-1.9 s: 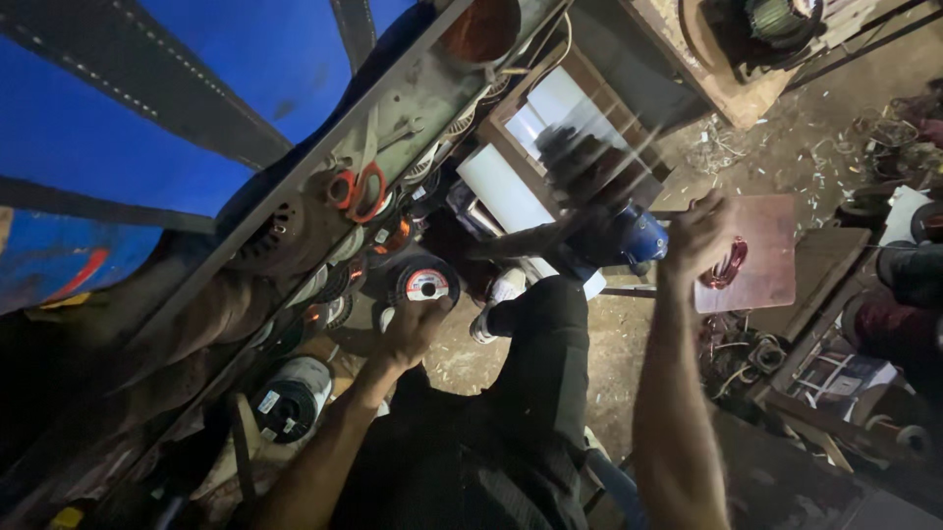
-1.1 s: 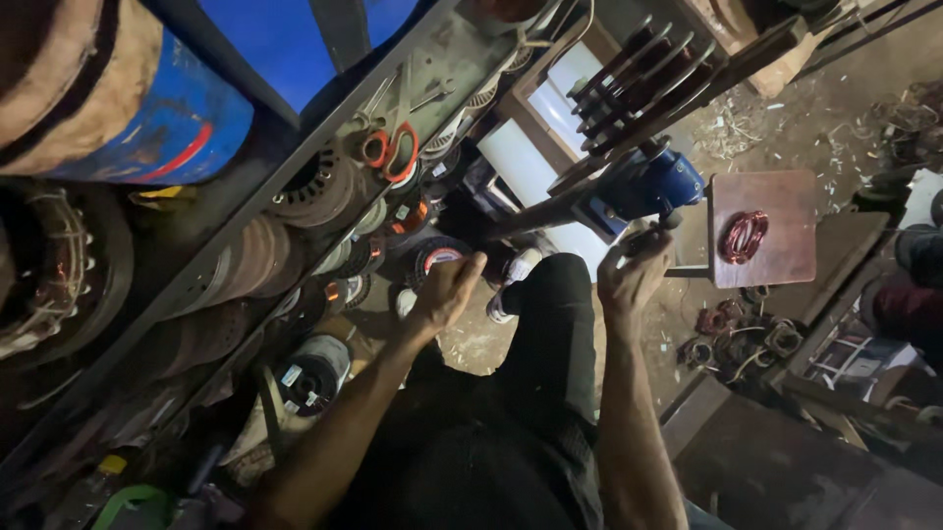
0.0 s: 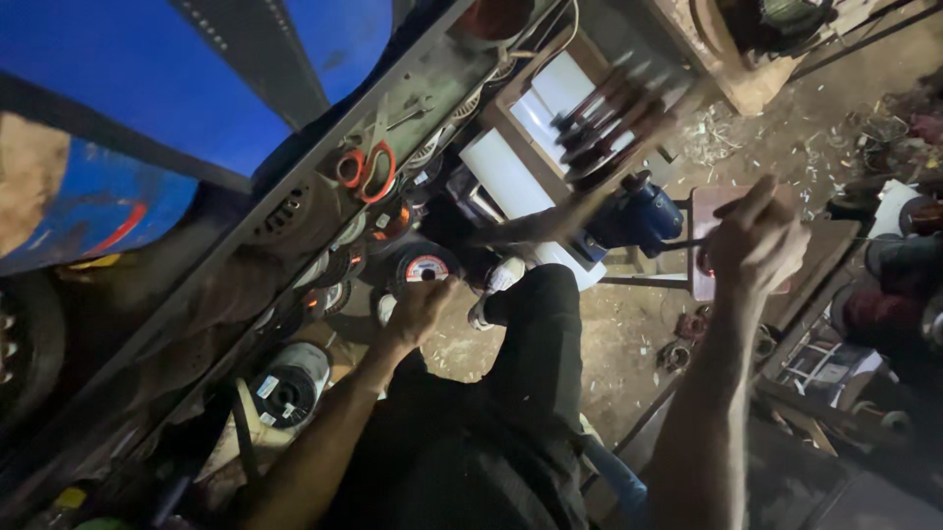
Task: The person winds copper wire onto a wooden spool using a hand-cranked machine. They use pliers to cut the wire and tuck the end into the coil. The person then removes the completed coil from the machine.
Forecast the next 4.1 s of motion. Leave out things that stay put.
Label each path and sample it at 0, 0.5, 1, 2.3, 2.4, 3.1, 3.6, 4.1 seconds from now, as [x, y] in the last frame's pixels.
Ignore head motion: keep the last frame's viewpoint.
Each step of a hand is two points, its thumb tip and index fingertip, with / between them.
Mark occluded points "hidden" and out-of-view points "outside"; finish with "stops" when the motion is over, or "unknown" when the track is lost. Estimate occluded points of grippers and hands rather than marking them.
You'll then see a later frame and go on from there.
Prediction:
stepped wooden winding spool with copper coils: [614, 125] [590, 154] [591, 157] [627, 127] [609, 139] [621, 120] [612, 138] [620, 124]
winding machine crank handle: [701, 243] [685, 220] [630, 265] [631, 262] [630, 261] [633, 265] [631, 268] [607, 292]
left hand: [454, 281]/[435, 311] [463, 279]/[444, 312] [475, 260]/[454, 292] [425, 287]/[407, 314] [430, 284]/[412, 314] [417, 289]/[424, 275] [310, 358]/[313, 354] [316, 359]/[313, 353]
right hand: [776, 173]/[730, 206] [687, 187]/[671, 199] [637, 250]/[648, 240] [594, 253]/[643, 250] [589, 261]/[623, 259] [602, 285]/[629, 260] [581, 285]/[644, 273] [455, 285]/[451, 274]

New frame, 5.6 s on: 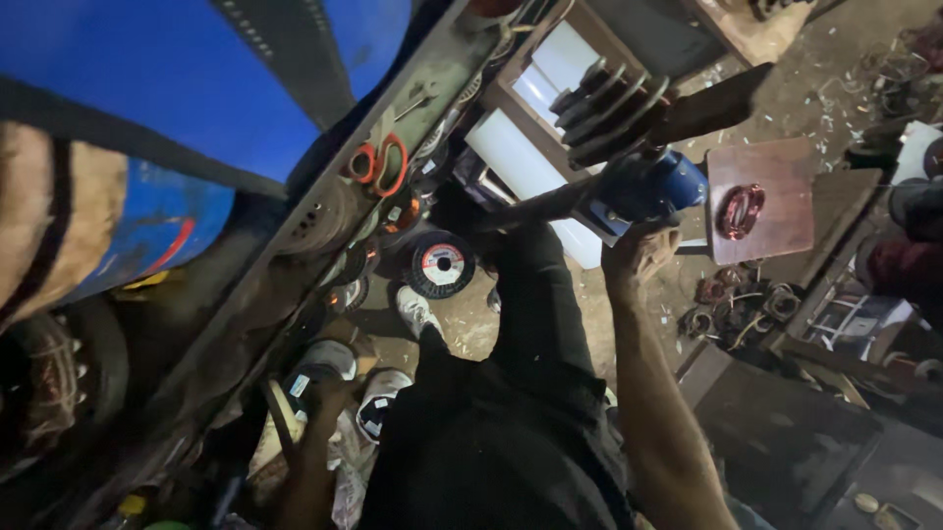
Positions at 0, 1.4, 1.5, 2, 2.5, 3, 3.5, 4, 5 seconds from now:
stepped wooden winding spool with copper coils: [616, 118] [603, 125] [636, 89] [596, 129] [601, 124] [603, 125] [631, 97] [621, 115] [611, 114]
winding machine crank handle: [653, 230] [689, 233] [702, 225] [705, 217] [707, 217] [704, 215] [712, 210] [703, 187] [652, 227]
left hand: [371, 363]/[364, 382] [466, 267]/[466, 289] [479, 261]/[482, 277] [498, 242]/[497, 260] [487, 252]/[488, 269] [441, 265]/[440, 287] [471, 249]/[469, 259] [458, 259]/[445, 290] [441, 269]/[430, 293]
right hand: [610, 212]/[683, 215] [715, 217]/[697, 230] [745, 196]/[719, 218] [754, 155]/[737, 198] [764, 152]/[736, 208] [767, 153]/[738, 207] [782, 142]/[761, 178] [749, 124]/[735, 145] [610, 212]/[663, 202]

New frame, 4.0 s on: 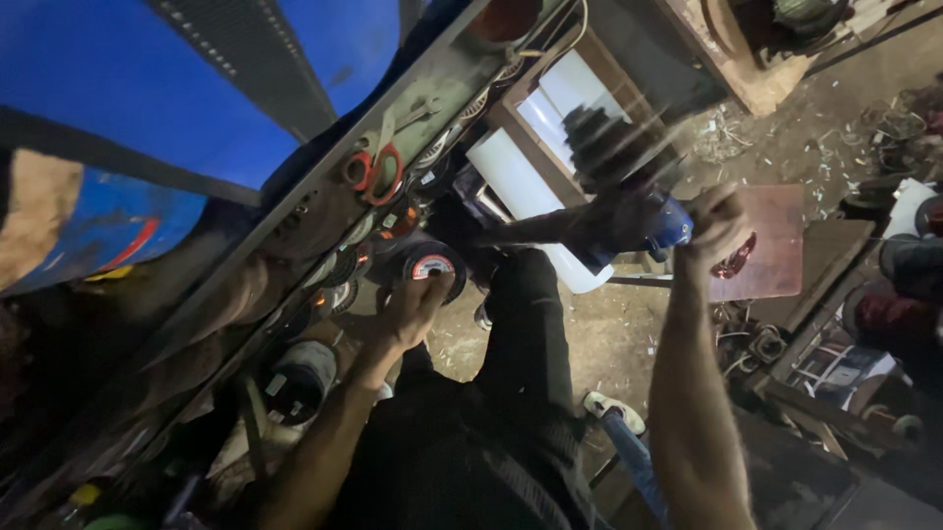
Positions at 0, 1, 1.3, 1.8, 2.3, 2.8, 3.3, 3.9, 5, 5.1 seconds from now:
stepped wooden winding spool with copper coils: [619, 150] [607, 148] [599, 155] [618, 143] [608, 150] [601, 157] [624, 135] [617, 151] [614, 149] [625, 133]
winding machine crank handle: [693, 228] [638, 262] [641, 261] [643, 266] [673, 279] [706, 246] [651, 258] [677, 274] [641, 292] [660, 290]
left hand: [445, 277]/[429, 306] [429, 284]/[416, 307] [438, 285]/[422, 309] [452, 277]/[438, 304] [457, 273]/[450, 288] [455, 268]/[441, 293] [457, 274]/[440, 300] [453, 277]/[446, 293] [458, 272]/[450, 287] [461, 268]/[443, 291]
right hand: [743, 171]/[728, 190] [601, 243]/[653, 239] [608, 252]/[676, 252] [598, 273]/[653, 268] [695, 278]/[693, 294] [752, 215]/[754, 232] [623, 249]/[638, 247] [699, 279]/[693, 283] [623, 314]/[628, 307] [667, 301]/[663, 297]

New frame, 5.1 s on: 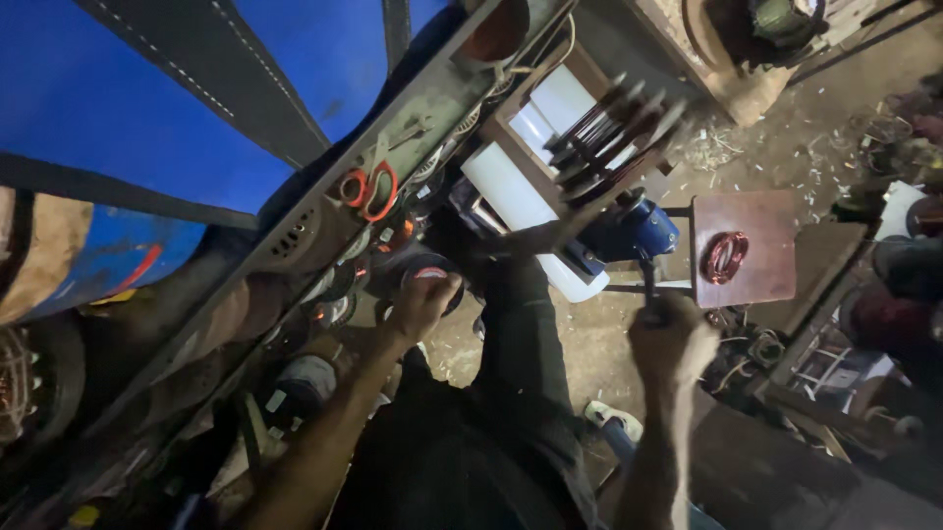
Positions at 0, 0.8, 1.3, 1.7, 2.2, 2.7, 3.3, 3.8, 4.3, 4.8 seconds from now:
stepped wooden winding spool with copper coils: [611, 143] [584, 174] [617, 152] [585, 173] [595, 165] [624, 168] [612, 148] [600, 168] [603, 168] [617, 157]
winding machine crank handle: [651, 294] [656, 268] [626, 275] [623, 276] [626, 275] [630, 274] [655, 280] [700, 237] [627, 290] [706, 266]
left hand: [456, 278]/[439, 301] [464, 269]/[444, 293] [492, 243]/[463, 275] [446, 283]/[429, 310] [386, 284]/[386, 300] [427, 289]/[416, 313] [448, 274]/[430, 298] stops
right hand: [658, 305]/[654, 301] [632, 234]/[631, 222] [597, 275]/[606, 257] [590, 263]/[656, 256] [590, 253]/[664, 268] [596, 279]/[648, 253] [672, 273]/[663, 302] [748, 181]/[718, 210] [633, 285]/[630, 284] [810, 235]/[814, 228]

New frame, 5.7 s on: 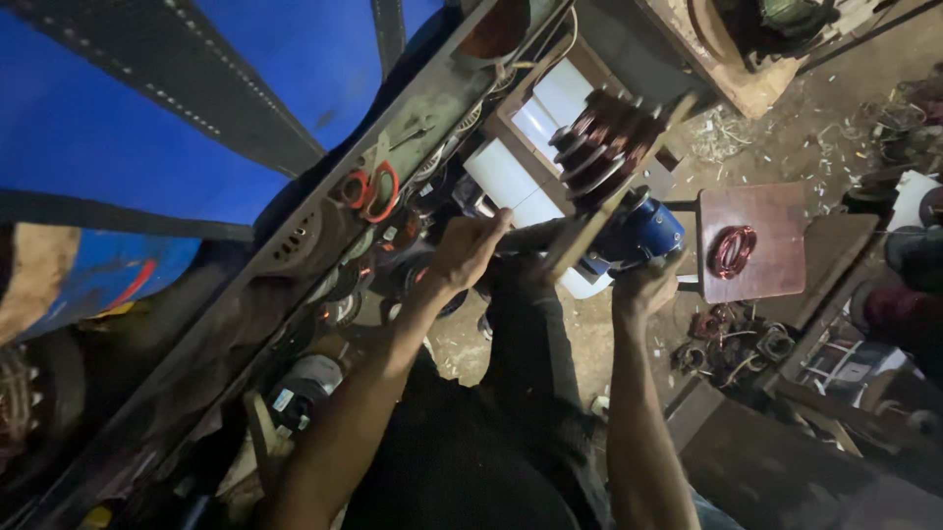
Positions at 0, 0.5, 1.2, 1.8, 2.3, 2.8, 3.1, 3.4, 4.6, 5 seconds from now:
stepped wooden winding spool with copper coils: [607, 147] [609, 150] [597, 161] [599, 161] [604, 169] [623, 157] [607, 165] [628, 149] [616, 177] [602, 168]
winding machine crank handle: [653, 265] [626, 278] [631, 270] [634, 271] [637, 274] [638, 284] [654, 283] [674, 276] [661, 269] [648, 269]
thin copper wire strand: [528, 197] [529, 201] hidden hidden hidden hidden hidden hidden [510, 211] hidden
left hand: [505, 215]/[479, 249] [509, 218]/[480, 257] [399, 286]/[390, 313] [408, 272]/[414, 282] [434, 282]/[419, 315] [457, 254]/[443, 287] [459, 255]/[442, 288] [468, 244]/[459, 277] [487, 228]/[467, 261] [442, 270]/[439, 280]
right hand: [664, 243]/[660, 241] [599, 268]/[650, 274] [598, 253]/[663, 255] [608, 256]/[662, 243] [601, 270]/[662, 253] [604, 300]/[657, 280] [636, 296]/[651, 297] [734, 237]/[710, 272] [663, 242]/[668, 224] [639, 256]/[642, 254]

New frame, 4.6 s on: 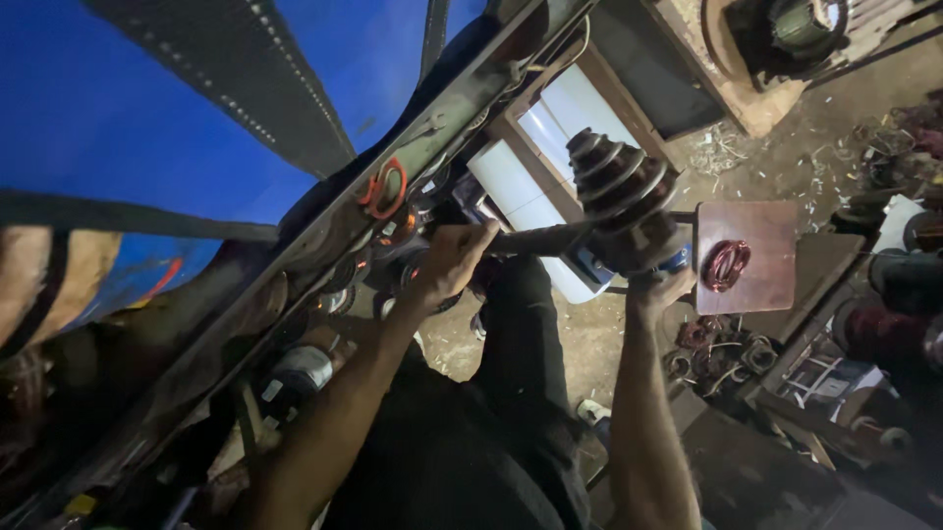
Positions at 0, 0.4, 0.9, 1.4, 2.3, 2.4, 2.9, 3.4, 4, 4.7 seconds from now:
stepped wooden winding spool with copper coils: [622, 183] [607, 171] [641, 168] [648, 155] [600, 185] [601, 185] [609, 175] [601, 172] [579, 182] [560, 202]
winding machine crank handle: [660, 275] [647, 275] [644, 278] [638, 307] [709, 284] [709, 287] [703, 281] [693, 276] [679, 289] [777, 284]
thin copper wire strand: [516, 211] hidden hidden hidden [542, 201] [530, 206] [531, 193] hidden hidden hidden
left hand: [492, 226]/[470, 258] [444, 266]/[440, 275] [465, 249]/[445, 273] [473, 241]/[467, 271] [530, 208]/[513, 243] [524, 209]/[502, 245] [523, 201]/[498, 239] [524, 191]/[535, 157] [503, 190]/[511, 180] [510, 171]/[512, 170]
right hand: [665, 249]/[670, 231] [639, 262]/[642, 259] [646, 262]/[644, 265] [668, 300]/[671, 301] [819, 261]/[817, 252] [817, 263]/[816, 256] [815, 261]/[811, 256] [797, 247]/[794, 250] [748, 248]/[740, 249] [684, 213]/[640, 159]

